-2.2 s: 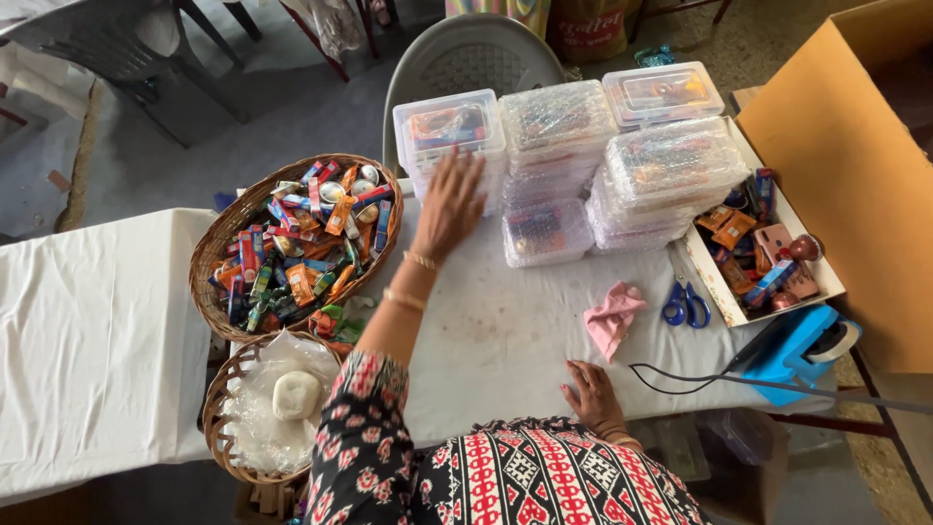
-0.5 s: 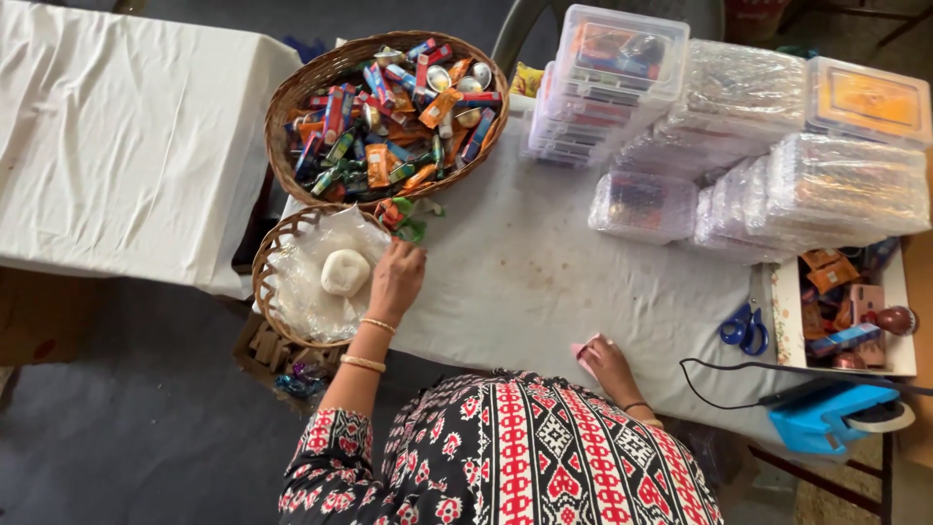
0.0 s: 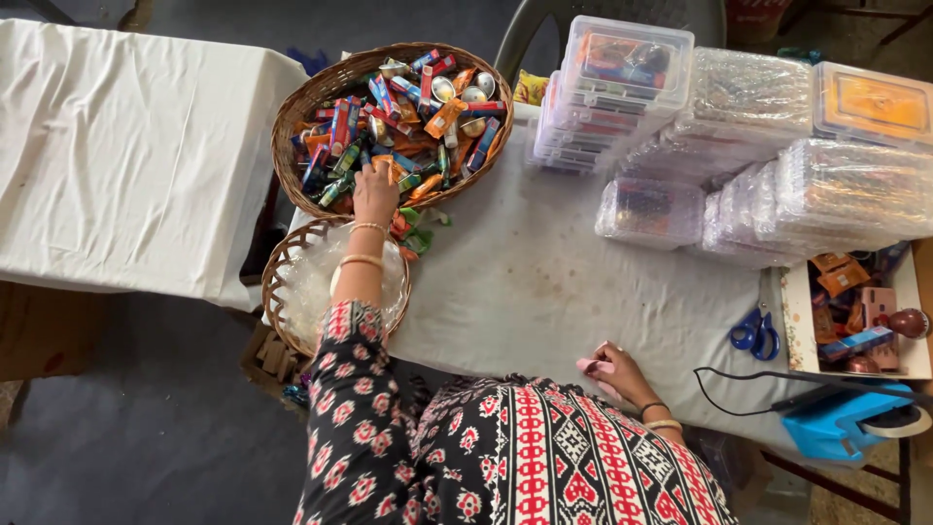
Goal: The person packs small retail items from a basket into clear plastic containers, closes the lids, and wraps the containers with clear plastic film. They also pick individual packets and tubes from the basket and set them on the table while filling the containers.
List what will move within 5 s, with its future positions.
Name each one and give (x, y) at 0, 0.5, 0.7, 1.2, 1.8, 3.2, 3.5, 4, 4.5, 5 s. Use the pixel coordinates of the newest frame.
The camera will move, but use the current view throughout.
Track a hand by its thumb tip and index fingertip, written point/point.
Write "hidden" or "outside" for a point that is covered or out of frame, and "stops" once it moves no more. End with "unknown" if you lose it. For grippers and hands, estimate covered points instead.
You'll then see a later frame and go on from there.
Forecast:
pink cloth: (595, 369) (599, 370) (599, 368) (601, 369) (592, 327) (573, 328) (608, 344) (607, 354) (605, 348) (546, 292)
small dark green bottle: hidden hidden hidden hidden (511, 273) (550, 284) (545, 280) stops
small orange packet: (424, 187) (424, 187) (424, 187) (424, 187) (424, 187) (424, 187) (424, 187) (424, 169) (435, 174) (493, 250)
left hand: (393, 180)/(386, 166) (389, 185)/(386, 166) (373, 178)/(374, 171) (412, 192)/(403, 177) (501, 282)/(503, 277) (552, 288)/(552, 279) (551, 286)/(544, 277) (429, 183)/(429, 163) (437, 179)/(432, 179) (537, 284)/(553, 296)
right hand: (589, 373)/(595, 359) (592, 372)/(595, 360) (593, 373)/(596, 360) (593, 372)/(597, 360) (580, 337)/(587, 327) (582, 324)/(583, 320) (617, 340)/(623, 335) (611, 353)/(620, 340) (614, 347)/(619, 337) (548, 317)/(545, 291)

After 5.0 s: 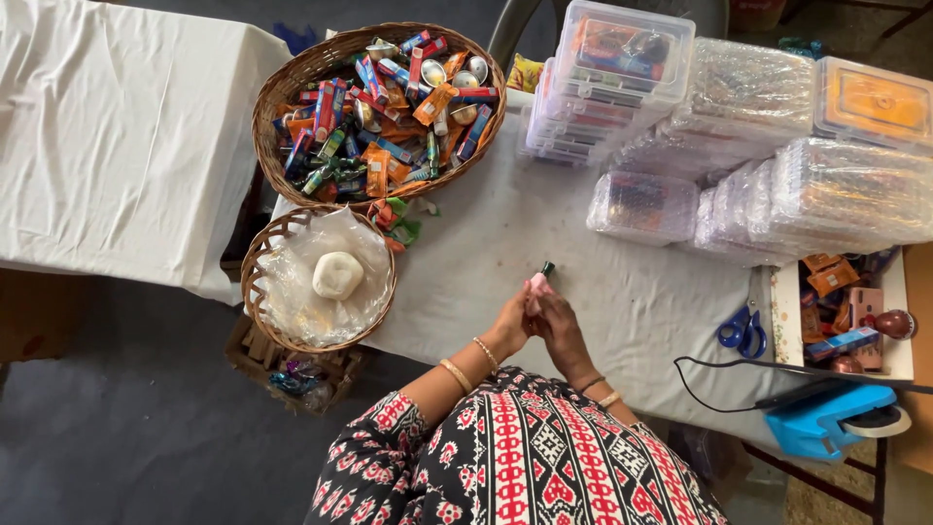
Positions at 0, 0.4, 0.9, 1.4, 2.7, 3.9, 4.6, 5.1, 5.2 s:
pink cloth: (536, 293) (549, 333) (544, 332) (599, 345) (586, 332) (600, 350) stops
small orange packet: (481, 245) (528, 307) (526, 283) (507, 274) stops
blue and red toothpaste box: hidden hidden hidden hidden (493, 262) (528, 254) stops
small white bottle with black cap: hidden hidden hidden hidden hidden hidden hidden (441, 179) (452, 205)
left hand: (527, 282)/(543, 294) (532, 299)/(537, 292) (534, 277)/(533, 264) (482, 236)/(488, 223) (479, 242)/(484, 235) (519, 239)/(520, 224) (456, 136)/(454, 131) (438, 183)/(432, 175) (442, 207)/(439, 202)
right hand: (538, 317)/(536, 291) (551, 341)/(546, 330) (556, 331)/(552, 322) (605, 344)/(612, 334) (591, 332)/(592, 326) (590, 361)/(611, 337) stops

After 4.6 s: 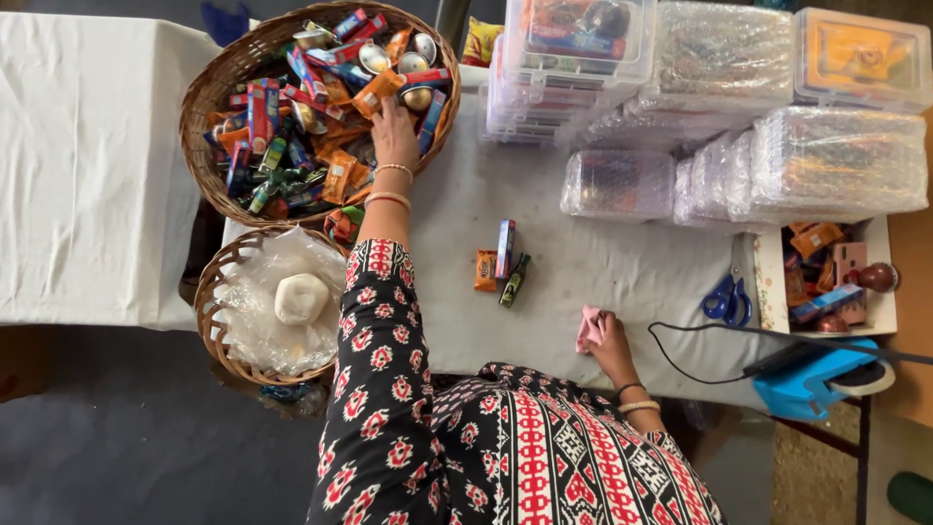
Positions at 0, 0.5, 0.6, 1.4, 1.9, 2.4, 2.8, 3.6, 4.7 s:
pink cloth: (589, 328) (589, 327) (590, 327) (526, 312) (545, 308) (568, 325) (609, 308) stops
small white bottle with black cap: hidden (400, 172) (416, 199) (492, 268) (537, 310) (518, 248) (519, 235) stops
white rounded lump: (300, 299) (300, 299) (300, 299) (300, 299) (300, 299) (300, 299) (300, 299) (300, 299) (277, 294)
left hand: (411, 119)/(407, 114) (397, 178)/(389, 169) (405, 205)/(402, 199) (528, 327)/(533, 318) (541, 332)/(528, 309) (523, 265)/(514, 245) (502, 289)/(496, 276) (294, 323)/(267, 318) (300, 325)/(278, 321)
right hand: (578, 339)/(598, 314) (578, 339)/(596, 313) (578, 340)/(597, 313) (521, 321)/(527, 308) (549, 312)/(536, 315) (577, 327)/(580, 310) (608, 314)/(633, 295) (496, 287)/(491, 271) (290, 321)/(266, 271)

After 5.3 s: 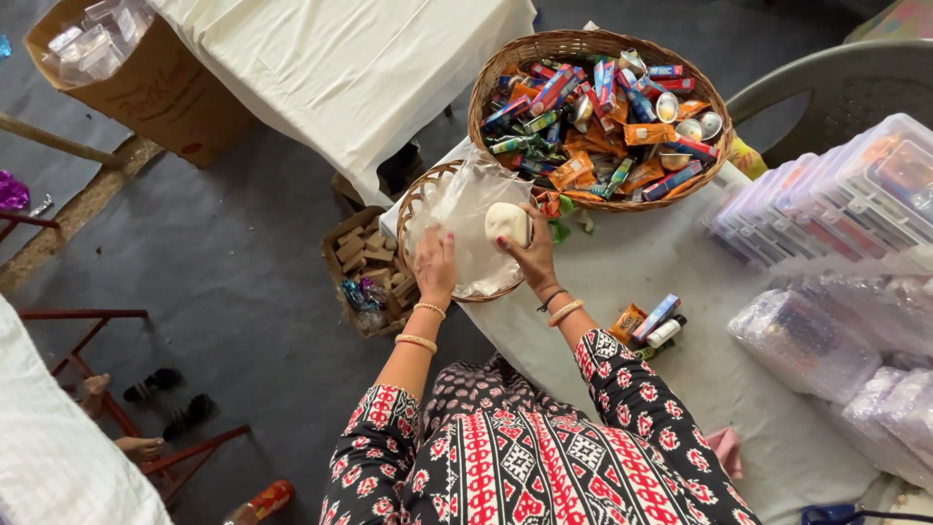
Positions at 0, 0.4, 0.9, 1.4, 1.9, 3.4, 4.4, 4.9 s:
white rounded lump: (507, 225) (490, 239) (488, 245) (485, 251) (488, 270) stops
small clear plastic bag: (464, 197) (507, 144) (498, 103) (513, 109) (623, 320) (752, 443) (708, 428) (670, 411)
left hand: (454, 236)/(445, 228) (474, 200)/(458, 188) (531, 135)/(514, 100) (499, 123)/(497, 106) (601, 311)/(607, 287) (709, 445)/(756, 415) (672, 426)/(709, 393) (617, 404)/(644, 385)
right hand: (496, 239)/(520, 205) (477, 261)/(493, 216) (481, 275)/(485, 232) (480, 275)/(488, 227) (648, 339)/(670, 309) (764, 475)/(792, 471) (724, 468)/(759, 442) (676, 451)/(713, 435)

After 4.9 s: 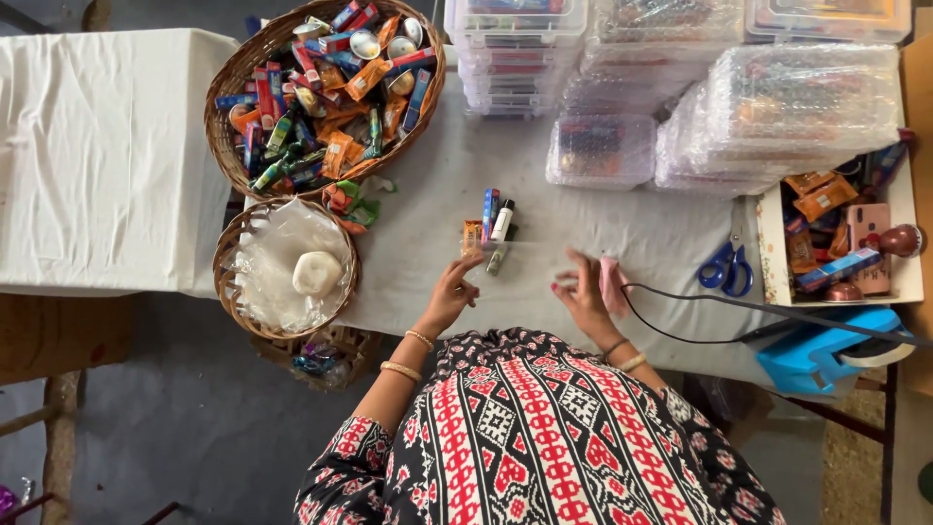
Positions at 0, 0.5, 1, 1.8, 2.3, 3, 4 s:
small clear plastic bag: (518, 262) (482, 255) (481, 244) (508, 265) (498, 272) (480, 281) (435, 280)
left hand: (477, 290)/(482, 260) (462, 290)/(464, 264) (460, 281)/(462, 253) (478, 286)/(477, 254) (468, 292)/(464, 267) (448, 278)/(449, 268) (409, 278)/(416, 278)
right hand: (551, 286)/(565, 251) (602, 360)/(602, 355) (638, 386)/(637, 384) (534, 273)/(538, 251) (525, 283)/(524, 255) (512, 287)/(509, 258) (513, 233)/(516, 223)

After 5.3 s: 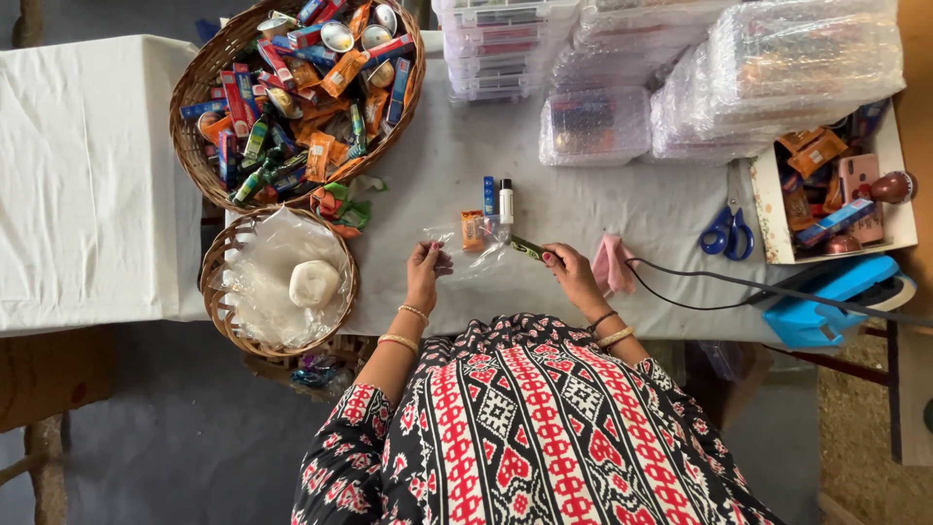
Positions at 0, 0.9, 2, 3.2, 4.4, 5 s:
small dark green bottle: (529, 251) (539, 254) (508, 269) (509, 256) hidden (506, 249)
blue and red toothpaste box: (490, 201) (490, 201) (490, 201) (490, 201) (542, 237) (587, 238)
small clear plastic bag: (466, 245) (468, 232) (502, 257) (510, 236) (517, 227) (508, 230)
left hand: (435, 244)/(441, 245) (439, 235)/(445, 237) (474, 251)/(472, 244) (486, 253)/(476, 229) (526, 245)/(535, 222) (485, 247)/(480, 232)
right hand: (544, 253)/(542, 248) (559, 254)/(551, 256) (528, 252)/(541, 254) (536, 252)/(541, 249) (544, 245)/(545, 219) (607, 240)/(616, 230)

